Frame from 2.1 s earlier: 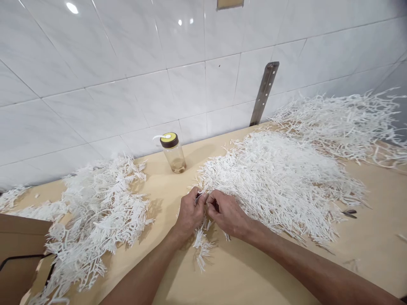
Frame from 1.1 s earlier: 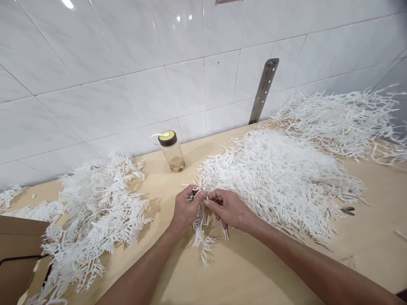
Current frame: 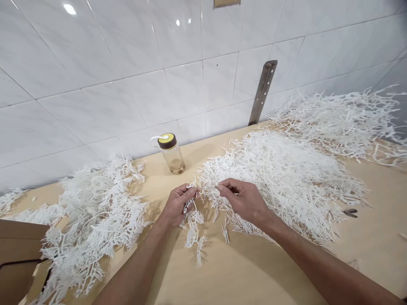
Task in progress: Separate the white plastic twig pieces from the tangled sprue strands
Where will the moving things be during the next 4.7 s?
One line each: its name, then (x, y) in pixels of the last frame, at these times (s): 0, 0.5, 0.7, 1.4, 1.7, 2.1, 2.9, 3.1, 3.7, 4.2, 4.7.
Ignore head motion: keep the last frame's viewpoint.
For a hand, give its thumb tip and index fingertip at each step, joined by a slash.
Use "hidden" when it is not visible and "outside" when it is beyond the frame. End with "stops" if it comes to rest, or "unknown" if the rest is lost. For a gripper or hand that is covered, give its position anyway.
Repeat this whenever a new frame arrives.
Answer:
white plastic sprue strand with twigs: (194, 222) (203, 217) (209, 213) (207, 224) (205, 224) (202, 221) (201, 219) (205, 216) (209, 220) (204, 224) (192, 231)
left hand: (197, 189)/(198, 193) (197, 186)/(202, 191) (202, 190)/(203, 192) (210, 197)/(207, 201) (208, 195)/(205, 199) (202, 191)/(203, 199) (198, 200)/(205, 195) (198, 196)/(203, 190) (208, 201)/(206, 202) (203, 195)/(202, 195) (206, 200)/(206, 193)
right hand: (220, 187)/(219, 190) (216, 193)/(214, 195) (212, 196)/(211, 199) (214, 203)/(210, 202) (214, 205)/(210, 203) (215, 197)/(214, 199) (217, 194)/(218, 197) (215, 194)/(217, 198) (213, 199)/(213, 202) (212, 197)/(214, 201) (209, 200)/(216, 204)

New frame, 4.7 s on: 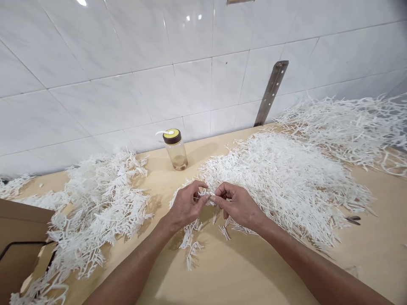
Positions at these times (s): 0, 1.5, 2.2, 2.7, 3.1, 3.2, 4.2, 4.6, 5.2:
left hand: (207, 196)/(207, 190) (209, 198)/(205, 198) (212, 198)/(206, 198) (208, 195)/(206, 199) (211, 197)/(208, 201) (213, 199)/(210, 202) (215, 201)/(209, 198) (212, 198)/(209, 198) (212, 195)/(209, 201)
right hand: (211, 197)/(217, 201) (214, 199)/(213, 203) (218, 200)/(216, 203) (217, 199)/(215, 200) (218, 197)/(219, 196) (221, 193)/(222, 193) (216, 198)/(216, 203) (213, 201)/(215, 204) (216, 201)/(216, 203)

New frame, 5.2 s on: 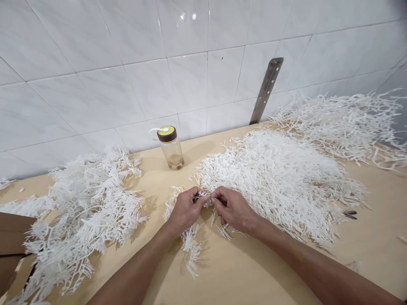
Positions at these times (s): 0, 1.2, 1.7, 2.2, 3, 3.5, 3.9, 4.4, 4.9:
left hand: (210, 195)/(207, 201) (214, 198)/(212, 201) (216, 200)/(208, 196) (211, 192)/(205, 198) (214, 196)/(204, 203) (211, 194)/(203, 202) (212, 194)/(204, 199) (199, 183)/(193, 194) (212, 197)/(208, 198)
right hand: (214, 201)/(214, 203) (227, 183)/(228, 185) (217, 196)/(213, 198) (215, 196)/(214, 199) (216, 203)/(218, 204) (224, 196)/(225, 195) (223, 184)/(227, 187) (219, 228)/(221, 237) (220, 192)/(215, 191)

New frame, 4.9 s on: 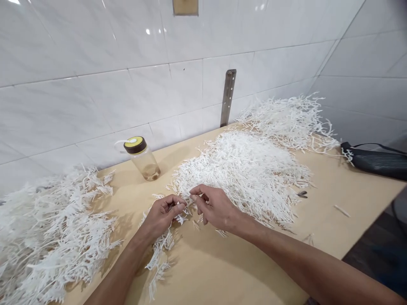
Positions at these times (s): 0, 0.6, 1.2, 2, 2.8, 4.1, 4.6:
white plastic sprue strand with twigs: (163, 241) (165, 241) (154, 249) (155, 247) (160, 246) (159, 250) (161, 255)
left hand: (186, 205)/(184, 206) (188, 207)/(180, 207) (184, 215)/(178, 210) (184, 207)/(181, 214) (190, 207)/(183, 214) (192, 214)/(186, 219) (196, 218)/(188, 224)
right hand: (194, 198)/(190, 198) (186, 210)/(187, 209) (187, 209)/(189, 213) (189, 206)/(188, 207) (191, 204)/(191, 207) (194, 206)/(191, 210) (202, 193)/(201, 195)

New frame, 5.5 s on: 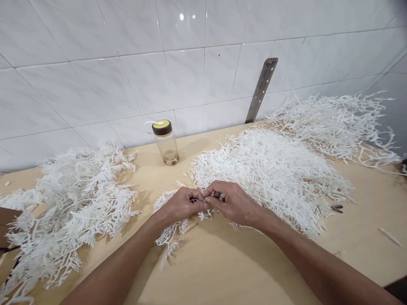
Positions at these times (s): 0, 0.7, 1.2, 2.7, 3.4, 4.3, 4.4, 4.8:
white plastic sprue strand with twigs: (173, 227) (171, 227) (179, 222) (183, 227) (185, 225) (181, 226) (181, 226) (178, 229)
left hand: (212, 206)/(205, 210) (211, 204)/(201, 206) (203, 186)/(196, 193) (206, 188)/(200, 197) (205, 185)/(200, 195) (209, 191)/(201, 201) (209, 190)/(199, 201) (210, 194)/(199, 202)
right hand: (210, 198)/(206, 201) (212, 195)/(210, 200) (225, 174)/(226, 175) (211, 189)/(210, 192) (212, 187)/(211, 185) (213, 191)/(211, 195) stops

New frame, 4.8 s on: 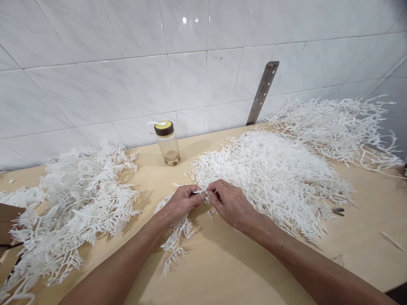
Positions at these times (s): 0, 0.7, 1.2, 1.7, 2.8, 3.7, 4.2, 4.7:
white plastic sprue strand with twigs: (178, 229) (182, 232) (184, 229) (185, 229) (184, 229) (186, 228) (184, 228) (182, 228)
left hand: (211, 194)/(200, 203) (211, 194)/(203, 201) (204, 187)/(196, 196) (204, 186)/(197, 197) (207, 188)/(199, 200) (207, 188)/(199, 199) (207, 188)/(199, 198) (210, 190)/(202, 201)
right hand: (213, 193)/(210, 195) (221, 181)/(219, 183) (219, 181)/(217, 183) (211, 189)/(208, 190) (209, 188)/(205, 189) (206, 189)/(205, 191) (211, 188)/(207, 192) (225, 178)/(222, 182)

